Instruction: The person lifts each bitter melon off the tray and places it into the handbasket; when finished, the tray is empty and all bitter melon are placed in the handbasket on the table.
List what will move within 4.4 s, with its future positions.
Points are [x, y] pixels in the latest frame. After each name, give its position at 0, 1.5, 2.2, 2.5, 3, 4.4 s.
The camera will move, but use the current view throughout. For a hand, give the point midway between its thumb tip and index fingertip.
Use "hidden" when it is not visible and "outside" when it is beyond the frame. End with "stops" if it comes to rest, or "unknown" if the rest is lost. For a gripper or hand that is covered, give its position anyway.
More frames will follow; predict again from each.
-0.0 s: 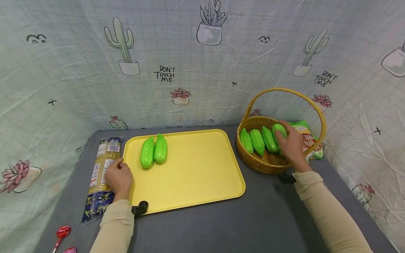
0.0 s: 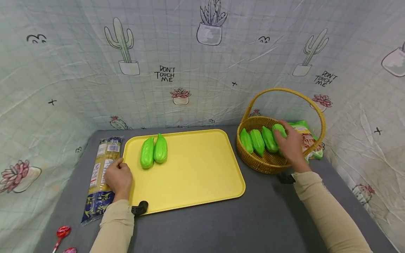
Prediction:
right hand: [275, 124] [183, 142] [170, 145] [168, 146] [163, 145] [156, 148]

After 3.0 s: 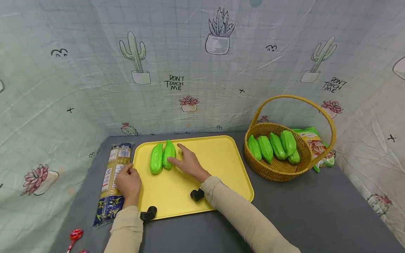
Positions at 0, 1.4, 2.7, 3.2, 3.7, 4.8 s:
green bitter melon: [169, 155] [169, 154] [171, 152] [175, 148] [179, 146] [199, 142]
right hand: [171, 150] [165, 153] [168, 151] [172, 149] [176, 147] [197, 144]

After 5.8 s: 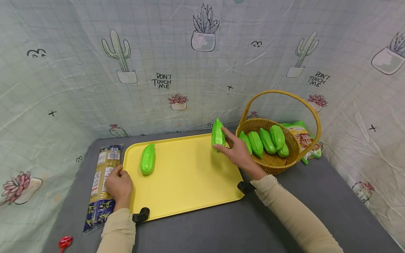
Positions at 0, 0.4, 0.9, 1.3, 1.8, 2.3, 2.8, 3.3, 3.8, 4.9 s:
green bitter melon: [218, 135] [234, 133] [253, 129] [261, 131] [265, 133] [265, 135] [264, 136] [264, 136] [264, 137] hidden
right hand: [218, 136] [234, 133] [254, 129] [261, 129] [264, 132] [264, 134] [263, 136] [263, 136] [264, 134] [249, 127]

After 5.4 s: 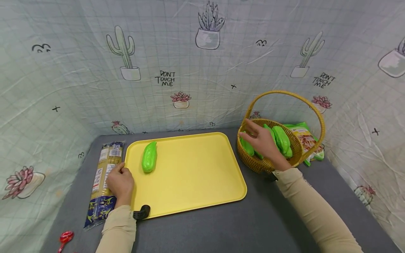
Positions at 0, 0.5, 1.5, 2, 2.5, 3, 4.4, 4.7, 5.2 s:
right hand: [242, 126] [228, 126] [189, 132] [173, 137] [162, 144] [153, 151] [144, 155] stops

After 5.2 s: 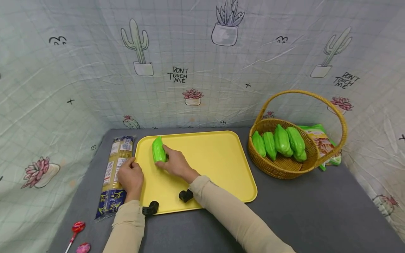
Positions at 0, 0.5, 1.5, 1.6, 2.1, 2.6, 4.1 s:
green bitter melon: [159, 152] [161, 148] [173, 140] [175, 139] [184, 135] [198, 132] hidden
right hand: [157, 153] [159, 150] [172, 143] [174, 142] [184, 139] [198, 136] unknown

